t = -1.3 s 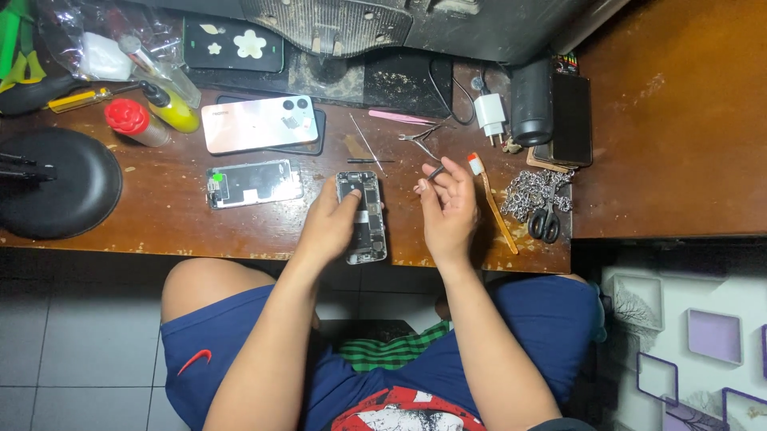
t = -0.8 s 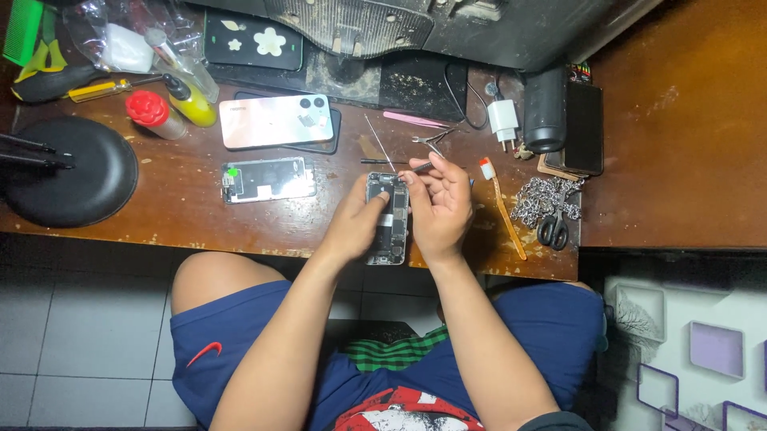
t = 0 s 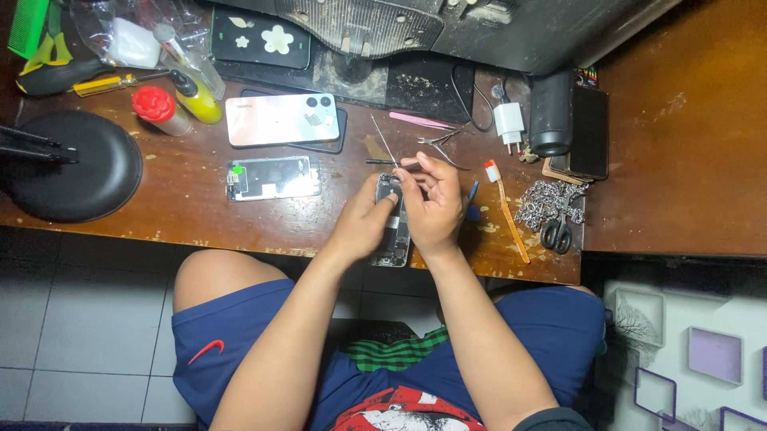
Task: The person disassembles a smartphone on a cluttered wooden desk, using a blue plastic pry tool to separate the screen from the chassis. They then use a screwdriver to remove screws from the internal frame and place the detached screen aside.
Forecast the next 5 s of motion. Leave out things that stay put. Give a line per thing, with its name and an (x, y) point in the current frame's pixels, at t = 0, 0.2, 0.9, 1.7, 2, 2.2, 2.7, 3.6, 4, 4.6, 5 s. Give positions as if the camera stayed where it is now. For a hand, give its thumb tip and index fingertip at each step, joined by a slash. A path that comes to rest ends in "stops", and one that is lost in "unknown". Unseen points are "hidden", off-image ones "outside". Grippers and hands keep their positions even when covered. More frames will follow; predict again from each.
opened smartphone chassis: (391, 221) (391, 221) (393, 225) (396, 221) (396, 221) (396, 219) (397, 220) (396, 221) (425, 229) (475, 244) (474, 240)
small black precision screwdriver: (410, 168) (410, 167) (405, 170) (409, 173) (404, 173) (406, 171) (409, 172) (408, 171) (436, 178) (469, 186) (491, 192)
left hand: (394, 195)/(399, 182) (395, 196)/(399, 181) (394, 197)/(399, 190) (396, 195)/(399, 185) (397, 196)/(400, 184) (397, 196)/(400, 186) (396, 195)/(398, 185) (395, 196)/(399, 185) (425, 205)/(425, 191) (479, 219)/(473, 204) (477, 216)/(469, 204)
right hand: (403, 172)/(422, 154) (402, 173)/(419, 157) (398, 171)/(400, 161) (408, 177)/(413, 163) (399, 176)/(406, 166) (409, 175)/(410, 159) (413, 175)/(414, 159) (408, 174)/(410, 156) (435, 180)/(439, 161) (492, 195)/(493, 184) (498, 196)/(499, 184)

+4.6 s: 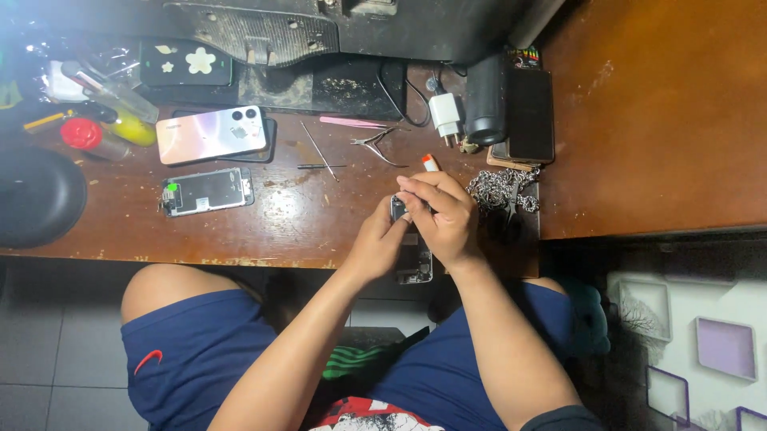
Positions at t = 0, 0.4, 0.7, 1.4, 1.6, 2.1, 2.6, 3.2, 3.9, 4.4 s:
opened smartphone chassis: (412, 242) (412, 237) (413, 237) (412, 237) (412, 237) (412, 236) (408, 235) (410, 231) (385, 210) (377, 207)
small black precision screwdriver: (376, 183) (399, 187) (417, 190) (415, 188) (412, 190) (416, 187) (426, 169) (419, 172) hidden hidden
left hand: (411, 215)/(409, 201) (410, 213)/(407, 202) (411, 213)/(410, 199) (408, 214)/(409, 201) (409, 213)/(408, 200) (408, 213)/(408, 199) (399, 210)/(390, 181) (384, 194)/(391, 194) (351, 184)/(356, 183) (327, 183)/(334, 183)
right hand: (402, 190)/(399, 179) (411, 190)/(406, 178) (417, 187)/(409, 175) (415, 189)/(408, 174) (408, 191)/(407, 178) (411, 190)/(415, 169) (422, 175)/(432, 151) (416, 177)/(425, 155) (398, 198)/(405, 206) (394, 196)/(397, 208)

